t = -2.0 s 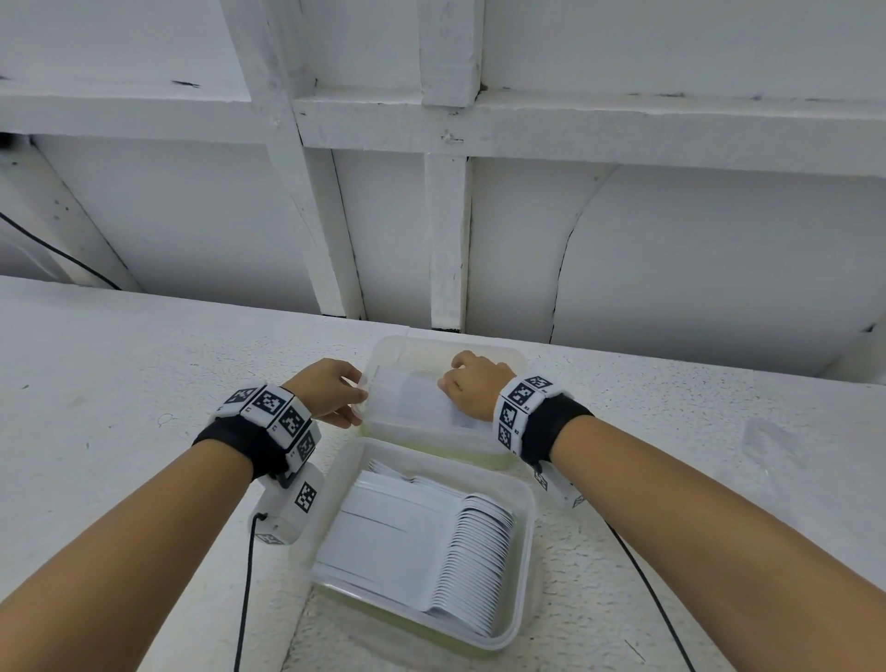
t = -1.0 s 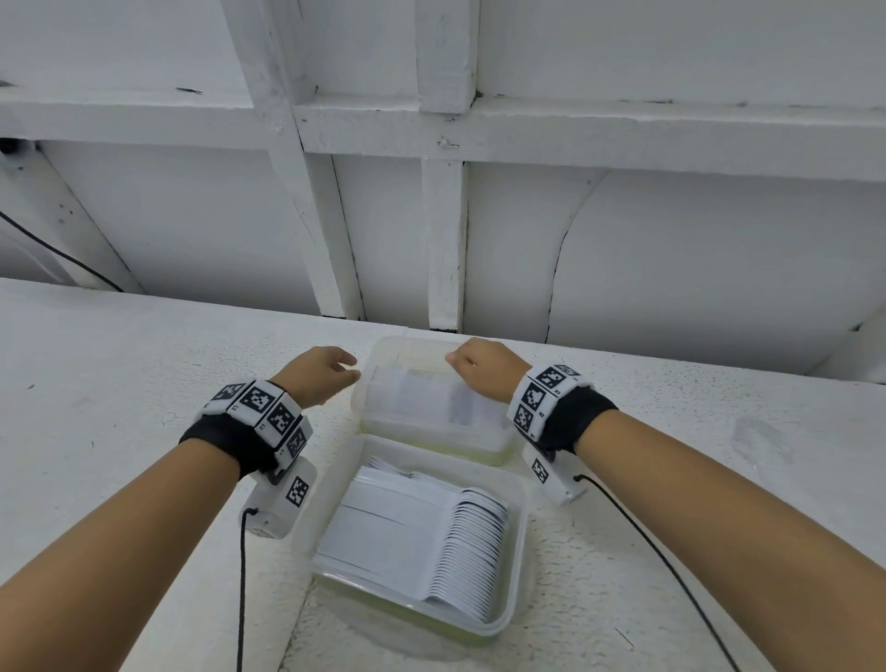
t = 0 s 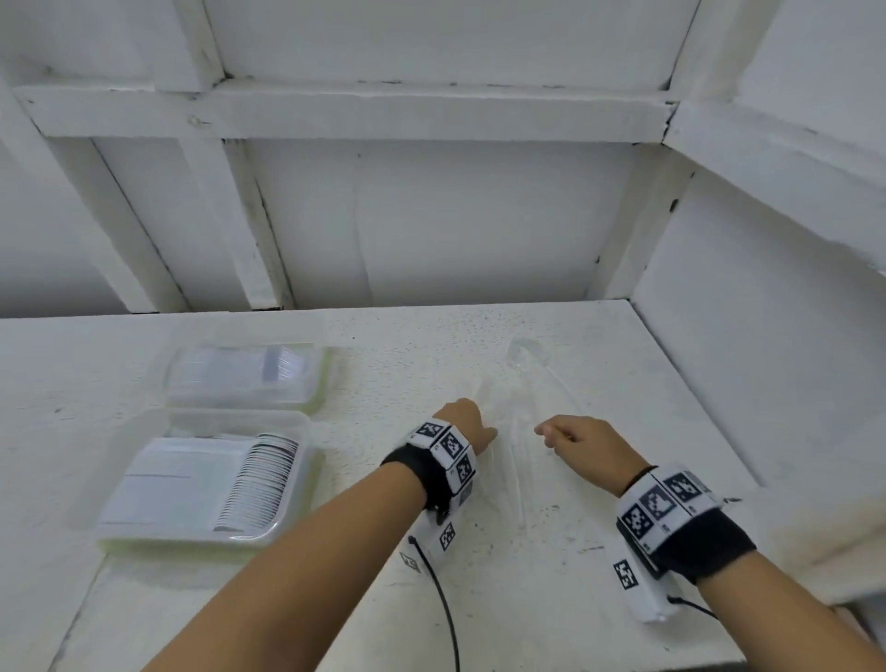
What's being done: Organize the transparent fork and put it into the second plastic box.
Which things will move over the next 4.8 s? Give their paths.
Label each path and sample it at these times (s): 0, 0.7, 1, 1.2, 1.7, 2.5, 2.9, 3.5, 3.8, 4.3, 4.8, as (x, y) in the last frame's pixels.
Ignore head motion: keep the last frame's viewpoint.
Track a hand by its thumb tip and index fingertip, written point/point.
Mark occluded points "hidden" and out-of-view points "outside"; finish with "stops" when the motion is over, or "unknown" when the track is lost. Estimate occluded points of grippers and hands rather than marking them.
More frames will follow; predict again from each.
bunch of transparent plastic forks: (516, 409) (516, 409) (527, 388) (534, 401) (536, 396) (554, 378) (532, 361) (532, 372) (579, 340) (592, 344) (547, 305)
left hand: (491, 424)/(466, 416) (411, 416)/(420, 412) (448, 415)/(442, 423) (517, 436)/(488, 458) (470, 423)/(469, 434) (529, 443)/(509, 446) (442, 412)/(448, 426) (426, 390)/(432, 401) (490, 365)/(492, 373) (547, 349)/(534, 358) (523, 340)/(522, 351)
right hand: (545, 426)/(532, 430) (478, 425)/(491, 427) (520, 394)/(528, 405) (568, 400)/(562, 403) (526, 414)/(543, 428) (571, 394)/(568, 400) (535, 378)/(535, 386) (525, 376)/(520, 375) (574, 370)/(575, 371) (591, 389)/(593, 390) (550, 348)/(550, 362)

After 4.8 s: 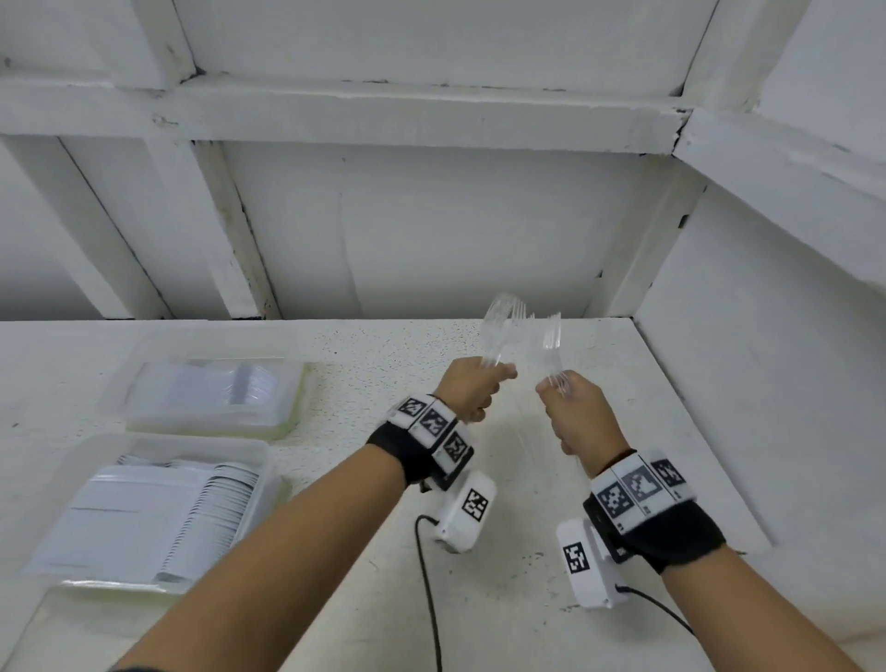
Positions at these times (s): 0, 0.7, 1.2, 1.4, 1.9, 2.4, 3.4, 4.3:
bunch of transparent plastic forks: (529, 344) (382, 393) (377, 412) (372, 410) (370, 399) (371, 416) (358, 447) (332, 468)
left hand: (510, 369)/(509, 380) (353, 429)/(376, 452) (331, 440)/(342, 475) (328, 443)/(348, 472) (327, 442)/(344, 468) (347, 463)/(352, 483) (349, 491)/(374, 501) (339, 455)/(349, 463)
right hand: (539, 379)/(538, 395) (382, 421)/(382, 432) (383, 405)/(374, 416) (376, 410)/(368, 419) (374, 402)/(369, 415) (368, 422)/(375, 450) (342, 437)/(349, 413) (351, 455)/(345, 438)

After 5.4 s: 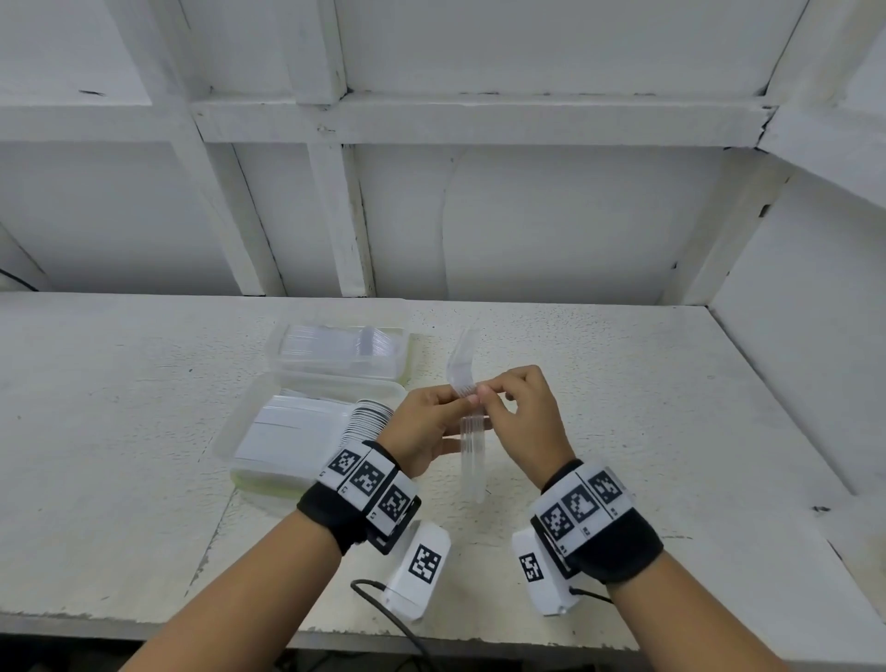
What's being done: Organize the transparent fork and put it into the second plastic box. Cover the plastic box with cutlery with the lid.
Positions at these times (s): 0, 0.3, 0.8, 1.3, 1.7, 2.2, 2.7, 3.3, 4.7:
bunch of transparent plastic forks: (469, 413) (467, 422) (442, 402) (400, 365) (356, 317) (336, 303) (336, 320) (337, 334) hidden
plastic box of white cutlery: (307, 435) (307, 435) (307, 435) (307, 435) (307, 435) (307, 435) (307, 435) (307, 435) (349, 428)
left hand: (481, 395)/(494, 398) (480, 393)/(489, 403) (466, 399)/(461, 417) (400, 391)/(381, 399) (349, 314)/(337, 333) (296, 311)/(294, 323) (312, 322)/(323, 318) (310, 322)/(321, 323) (277, 378)/(284, 391)
right hand: (480, 386)/(475, 388) (483, 380)/(474, 379) (460, 397)/(447, 354) (428, 368)/(411, 333) (383, 319)/(370, 300) (368, 307)/(372, 296) (351, 315)/(360, 308) (357, 321)/(361, 322) (432, 378)/(438, 369)

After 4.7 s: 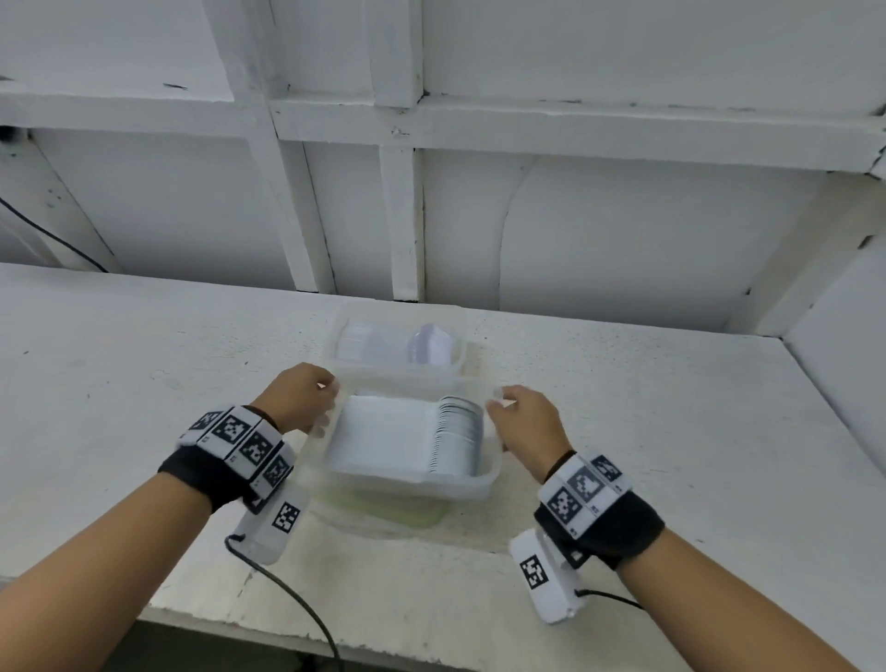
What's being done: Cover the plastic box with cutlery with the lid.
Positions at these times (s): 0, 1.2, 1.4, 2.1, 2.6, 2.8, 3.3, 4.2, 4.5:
plastic box of white cutlery: (407, 441) (625, 468) stops
clear lid with green rim: (385, 509) (377, 452) (377, 462) (475, 402) (615, 455) stops
left hand: (338, 383)/(342, 396) (453, 535)/(441, 476) (411, 533)/(417, 499) (437, 344)/(424, 313) (531, 407)/(530, 423) (538, 410)/(533, 426) (541, 411)/(535, 424) (537, 406)/(529, 432) (536, 407)/(526, 440)
right hand: (495, 398)/(499, 387) (536, 447)/(528, 416) (475, 462)/(465, 434) (563, 381)/(552, 372) (710, 428)/(703, 430) (711, 437)/(705, 437) (710, 436)/(705, 435) (712, 434)/(718, 443) (710, 434)/(714, 443)

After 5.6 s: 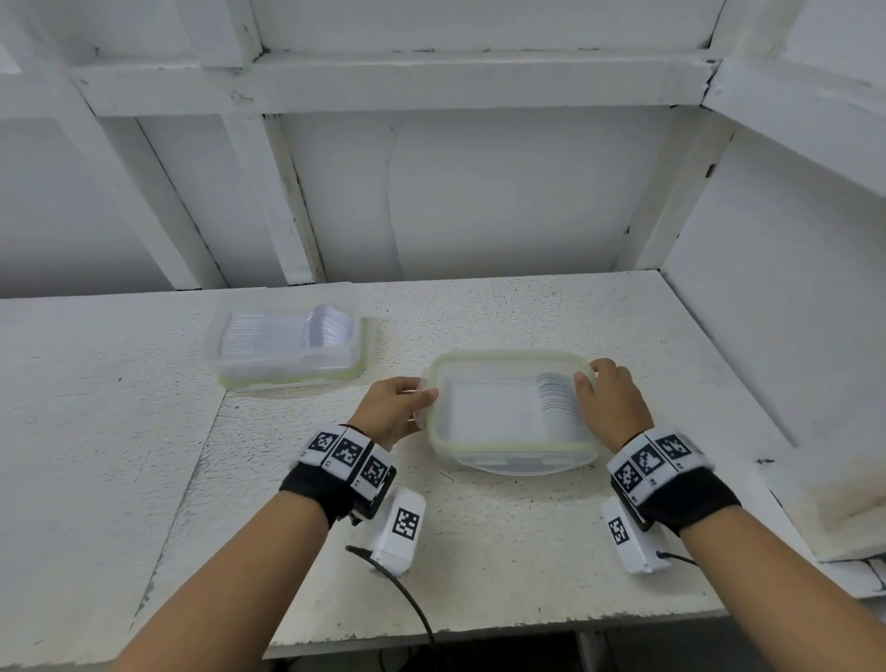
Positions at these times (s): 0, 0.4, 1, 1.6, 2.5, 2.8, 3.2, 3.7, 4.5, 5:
plastic box of white cutlery: (511, 417) (510, 416) (511, 417) (470, 436) (455, 407) (456, 405) (454, 406) (470, 396) (471, 356) (471, 356)
plastic box of transparent forks: (289, 339) (289, 339) (289, 339) (289, 339) (289, 339) (289, 339) (289, 339) (289, 339) (289, 339) (257, 329)
clear lid with green rim: (511, 402) (508, 398) (513, 403) (473, 428) (452, 395) (453, 395) (452, 397) (471, 384) (471, 345) (471, 345)
left hand: (436, 392)/(436, 386) (433, 390)/(423, 393) (431, 385)/(428, 387) (391, 395)/(372, 407) (401, 398)/(407, 393) (403, 398)/(408, 388) (404, 393)/(395, 383) (407, 351)/(402, 359) (316, 294)/(320, 304) (210, 351)/(217, 351)
right hand: (579, 373)/(592, 369) (579, 376)/(593, 373) (576, 376)/(588, 363) (499, 384)/(503, 364) (499, 377)/(506, 372) (499, 381)/(503, 361) (503, 389)/(504, 374) (541, 399)/(541, 407) (430, 292)/(441, 277) (356, 325)/(358, 328)

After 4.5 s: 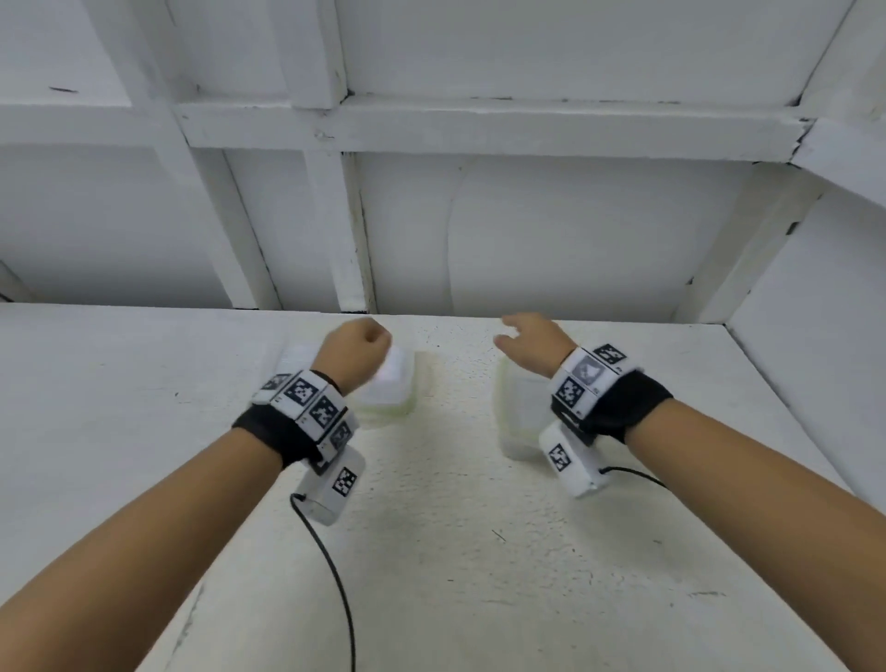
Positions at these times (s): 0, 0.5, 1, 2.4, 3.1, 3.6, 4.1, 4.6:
plastic box of transparent forks: (381, 381) (321, 364) (338, 430) (379, 483) stops
clear lid with green rim: (388, 412) (388, 412) (388, 412) (272, 343) (356, 439) (349, 500) (354, 503) (351, 512)
left hand: (377, 329)/(378, 339) (265, 375)/(270, 375) (273, 441)/(275, 437) (230, 287)/(248, 284) (291, 378)/(303, 392) (282, 452)/(286, 463) (284, 450)/(286, 436) (293, 453)/(286, 469)
right hand: (491, 335)/(501, 320) (410, 362)/(414, 366) (454, 421)/(453, 414) (454, 366)/(452, 340) (485, 382)/(477, 392) (467, 429)/(478, 438) (466, 434)/(476, 426) (468, 434)/(493, 466)

